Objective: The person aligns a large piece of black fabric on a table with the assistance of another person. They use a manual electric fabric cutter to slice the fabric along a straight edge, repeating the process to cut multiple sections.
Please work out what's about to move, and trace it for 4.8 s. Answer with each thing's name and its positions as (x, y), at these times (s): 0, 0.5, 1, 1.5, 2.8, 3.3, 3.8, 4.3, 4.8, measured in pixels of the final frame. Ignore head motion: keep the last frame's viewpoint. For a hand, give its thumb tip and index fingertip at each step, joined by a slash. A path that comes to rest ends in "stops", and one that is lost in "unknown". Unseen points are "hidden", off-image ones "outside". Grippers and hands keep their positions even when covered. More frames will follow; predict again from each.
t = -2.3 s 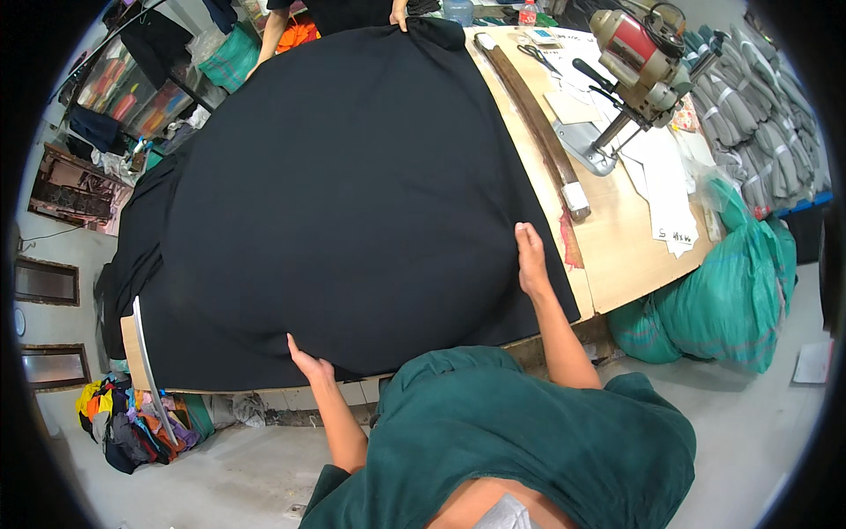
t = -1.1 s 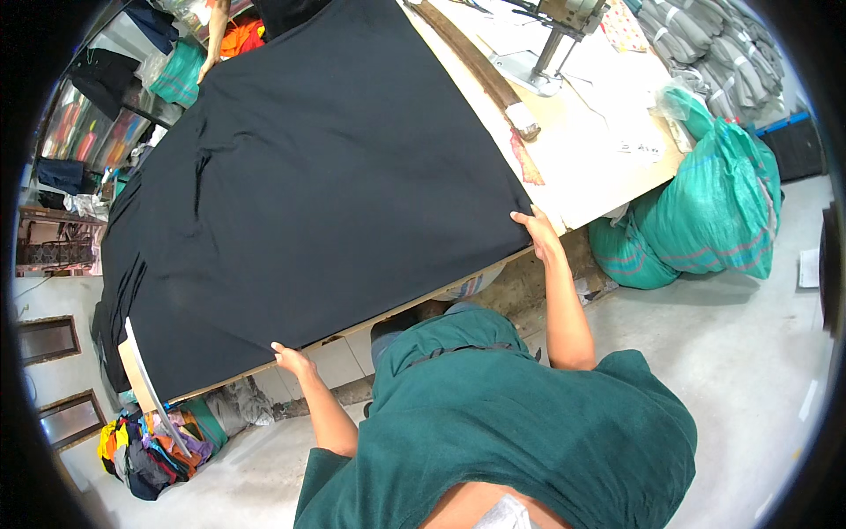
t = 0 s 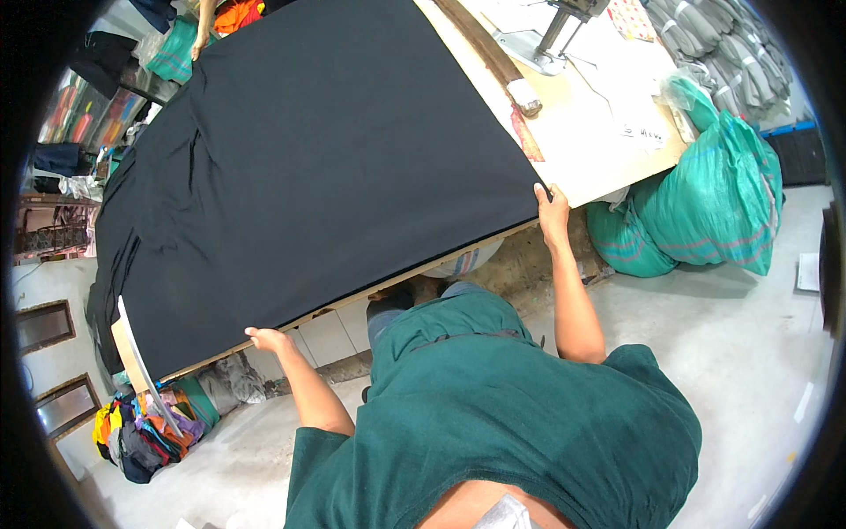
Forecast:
large black fabric: (317, 165) (313, 182) (314, 182) (315, 180) (322, 202) (310, 217) (310, 217) (310, 217) (270, 210)
long brown bar weight with white ends: (482, 42) (482, 42) (482, 42) (482, 42) (482, 42) (484, 45) (454, 24) (410, 58) (358, 75)
left hand: (244, 329)/(254, 325) (261, 323)/(269, 319) (259, 330)/(268, 323) (264, 331)/(272, 328) (400, 229)/(383, 205) (441, 233)/(437, 202) (362, 220)/(354, 202) (311, 287)/(291, 274) (242, 307)/(245, 298)
right hand: (540, 184)/(542, 188) (536, 197)/(542, 187) (543, 198)/(548, 185) (548, 188)/(551, 179) (420, 256)/(402, 234) (517, 108)/(538, 92) (493, 89)/(519, 77) (465, 153)/(486, 128) (265, 315)/(259, 301)

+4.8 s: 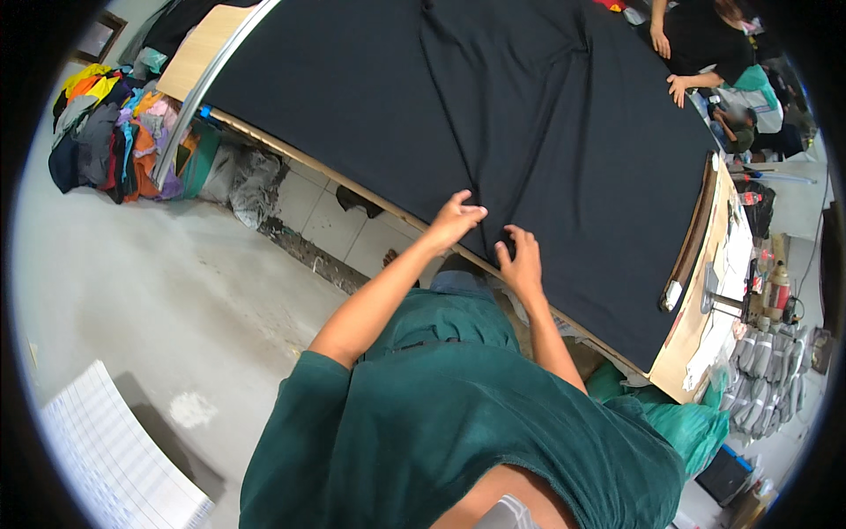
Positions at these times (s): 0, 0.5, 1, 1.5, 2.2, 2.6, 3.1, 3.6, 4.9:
large black fabric: (489, 132) (503, 101) (501, 94) (454, 53) (415, 86) (422, 85) (424, 85) (423, 90) (390, 81)
left hand: (485, 210)/(469, 193) (511, 162)/(517, 173) outside outside (197, 82)/(194, 77) (216, 64)/(215, 73) (177, 67)/(183, 70) (190, 80)/(194, 82) (180, 98)/(188, 99)
right hand: (501, 246)/(509, 230) (497, 251)/(501, 248) (497, 253)/(499, 248) (519, 271)/(526, 266) (513, 275)/(521, 273) (454, 190)/(457, 190) (407, 187)/(412, 180) (362, 170)/(369, 170) (373, 191)/(376, 185)

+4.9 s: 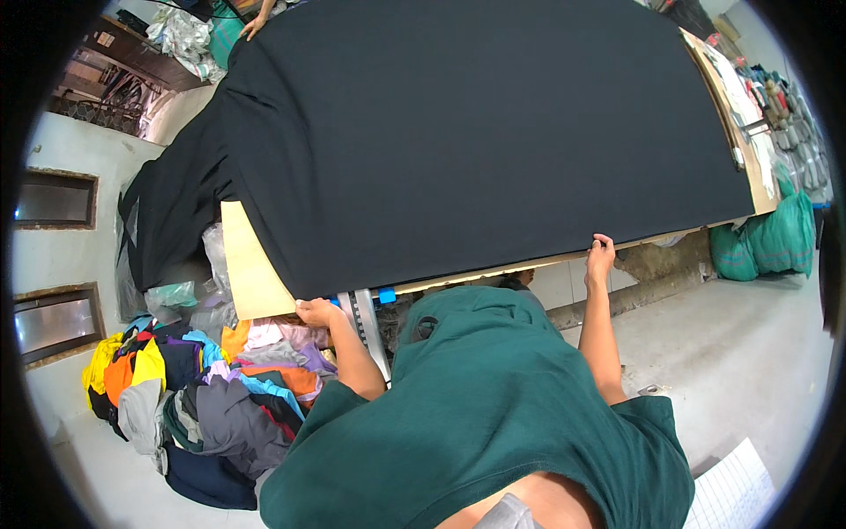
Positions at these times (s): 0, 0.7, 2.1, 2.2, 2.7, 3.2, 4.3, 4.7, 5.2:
large black fabric: (456, 145) (463, 159) (475, 145) (480, 147) (488, 144) (490, 151) (466, 129) stops
left hand: (297, 306)/(302, 299) (320, 279)/(321, 291) (321, 290)/(315, 298) (318, 290)/(310, 295) (326, 277)/(311, 273) (369, 251)/(357, 240) (514, 260)/(474, 211) (520, 255)/(482, 209) (488, 227)/(475, 202)
right hand: (596, 239)/(594, 233) (593, 239)/(592, 234) (589, 242)/(586, 238) (587, 244)/(584, 239) (582, 253)/(582, 244) (606, 248)/(605, 245) (576, 227)/(586, 195) (578, 226)/(588, 194) (508, 212)/(507, 186)

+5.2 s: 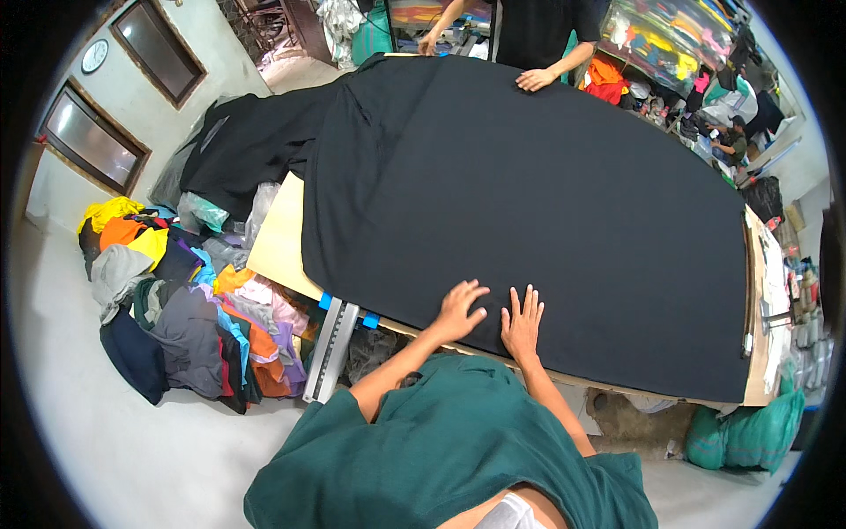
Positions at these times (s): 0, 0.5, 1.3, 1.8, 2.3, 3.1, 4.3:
electric fabric end cutter with blue handle: hidden hidden (399, 105) (341, 254) (334, 270) (441, 38) hidden
long metal cutter guide rail: (330, 350) (330, 350) (330, 350) (330, 350) (330, 350) (330, 350) (371, 213)
left hand: (483, 314)/(483, 288) (368, 261)/(354, 243) (376, 244)/(370, 229) (321, 287)/(335, 293) (317, 312)/(326, 318) (384, 236)/(381, 243) (298, 351)/(306, 368)
right hand: (507, 310)/(517, 288) (507, 306)/(516, 287) (509, 309)/(519, 290) (510, 310)/(521, 290) (511, 312)/(521, 292) (510, 313)/(522, 293) (406, 240)/(416, 221)

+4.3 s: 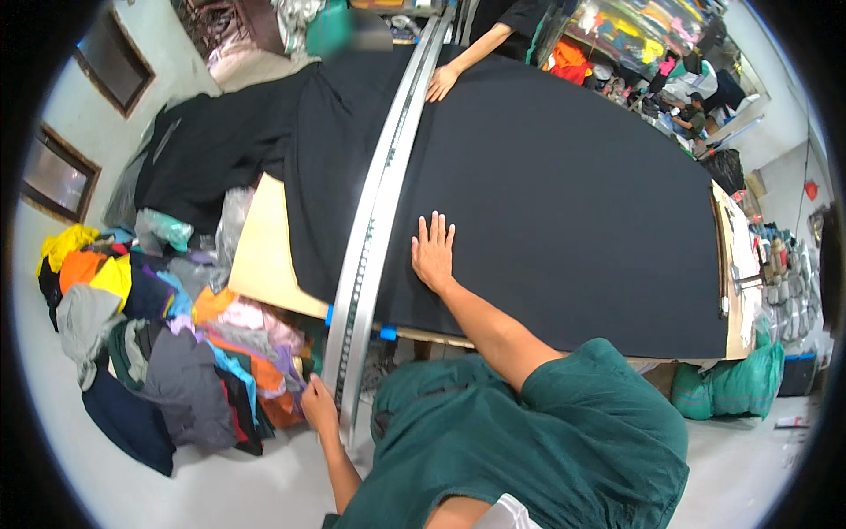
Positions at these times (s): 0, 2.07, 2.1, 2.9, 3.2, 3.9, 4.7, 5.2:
large black fabric: (516, 212) (609, 207) (610, 211) (697, 259) (695, 257) (699, 244) (686, 255) (706, 252)
long brown bar weight with white ends: (722, 258) (722, 258) (722, 258) (732, 263) (739, 270) (745, 291) stops
long metal cutter guide rail: (377, 212) (472, 342) stops
left hand: (313, 375)/(322, 390) (643, 261)/(634, 271) (646, 260)/(636, 271) (731, 330)/(725, 336) (724, 327)/(719, 335) (744, 327)/(738, 332) (708, 305)/(692, 305) (713, 310)/(701, 317)
right hand: (414, 238)/(422, 217) (778, 436)/(777, 435) (780, 431)/(779, 429) (714, 305)/(724, 295) (724, 311)/(732, 303) (734, 320)/(721, 322) (729, 328)/(722, 324) (757, 322)/(753, 319)

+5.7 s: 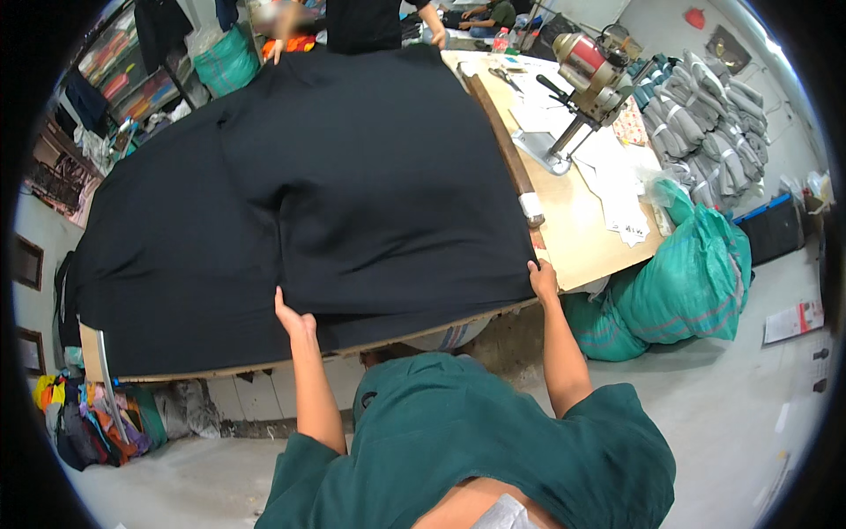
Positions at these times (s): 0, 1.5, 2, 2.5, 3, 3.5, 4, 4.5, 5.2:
large black fabric: (330, 205) (368, 224) (353, 220) (342, 234) (348, 231) (314, 253) stops
long brown bar weight with white ends: (508, 145) (508, 145) (508, 145) (508, 145) (508, 145) (508, 145) (508, 145) (502, 145) (430, 142)
left hand: (277, 286)/(288, 278) (223, 332)/(235, 335) (253, 356)/(265, 359) (250, 359)/(260, 358) (293, 312)/(285, 311) (440, 277)/(432, 254) (360, 299)/(346, 279) (364, 295)/(349, 276) (382, 308)/(373, 284)
right hand: (530, 263)/(539, 259) (563, 246)/(564, 249) (539, 276)/(543, 278) (548, 279)/(552, 271) (543, 275)/(551, 266) (450, 277)/(448, 253) (507, 261)/(513, 239) (520, 218)/(529, 191) (476, 218)/(484, 193)

